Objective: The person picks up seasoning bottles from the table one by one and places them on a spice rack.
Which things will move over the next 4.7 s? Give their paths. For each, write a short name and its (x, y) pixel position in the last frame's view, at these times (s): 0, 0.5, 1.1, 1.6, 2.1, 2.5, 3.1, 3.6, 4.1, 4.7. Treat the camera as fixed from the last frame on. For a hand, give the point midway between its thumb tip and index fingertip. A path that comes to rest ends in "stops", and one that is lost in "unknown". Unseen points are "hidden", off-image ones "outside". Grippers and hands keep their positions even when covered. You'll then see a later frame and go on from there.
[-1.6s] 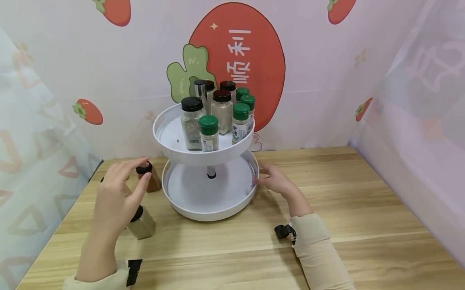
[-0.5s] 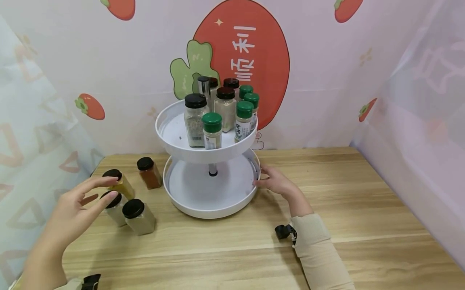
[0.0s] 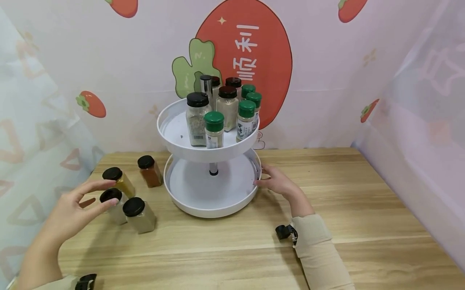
black-lidded jar of white seasoning: (116, 207) (116, 207) (116, 207) (116, 207) (115, 209) (106, 205) (101, 194) (115, 186) (141, 187) (167, 186)
left hand: (109, 193) (110, 197) (113, 198) (114, 201) (112, 202) (100, 199) (93, 191) (106, 185) (138, 187) (165, 187)

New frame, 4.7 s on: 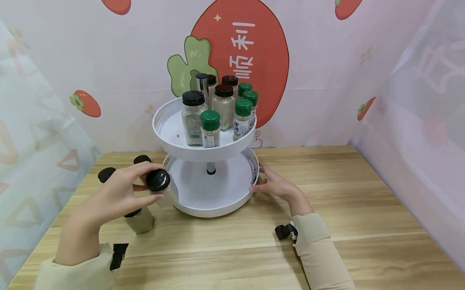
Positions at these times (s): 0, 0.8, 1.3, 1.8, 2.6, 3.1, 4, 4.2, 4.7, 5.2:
black-lidded jar of white seasoning: (163, 187) (187, 186) (181, 185) (176, 182) stops
left hand: (161, 187) (184, 185) (179, 183) (173, 178) (172, 179) (172, 177) (141, 186) (139, 191) (137, 201) (137, 204)

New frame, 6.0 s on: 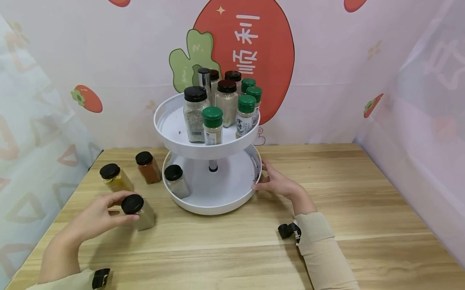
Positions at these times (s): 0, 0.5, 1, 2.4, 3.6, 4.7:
black-lidded jar of beige seasoning: (138, 213) (140, 212) (140, 210) (151, 197) (192, 185) (203, 191)
left hand: (135, 208) (137, 208) (137, 205) (146, 194) (189, 184) (202, 192)

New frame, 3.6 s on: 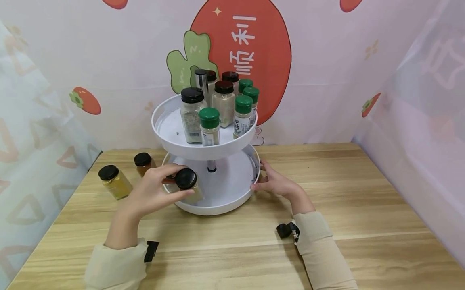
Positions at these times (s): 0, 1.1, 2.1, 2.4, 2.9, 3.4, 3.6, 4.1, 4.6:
black-lidded jar of beige seasoning: (190, 186) (202, 192) (199, 194) (196, 192) stops
left hand: (187, 185) (200, 193) (198, 195) (197, 194) (194, 191) (180, 186) (170, 182) (151, 169) (143, 153)

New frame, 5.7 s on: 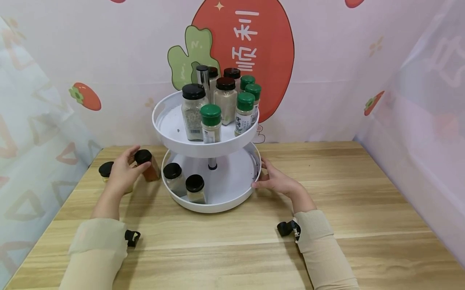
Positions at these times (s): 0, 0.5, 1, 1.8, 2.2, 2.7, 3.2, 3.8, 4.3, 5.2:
black-lidded jar of red seasoning: (147, 166) (148, 166) (151, 170) (148, 173) (145, 176) (136, 177) (137, 175) (146, 171) (170, 173) (211, 180)
left hand: (139, 153) (142, 156) (145, 161) (141, 164) (138, 169) (128, 170) (127, 169) (135, 165) (161, 167) (206, 175)

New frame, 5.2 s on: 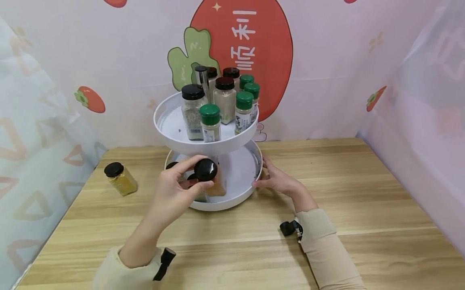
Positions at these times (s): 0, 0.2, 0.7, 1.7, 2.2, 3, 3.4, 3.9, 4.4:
black-lidded jar of red seasoning: (211, 178) (219, 180) (229, 179) (245, 167) (249, 168) stops
left hand: (207, 174) (216, 176) (227, 174) (244, 159) (248, 160) (249, 161) (245, 168) (187, 166) (113, 154)

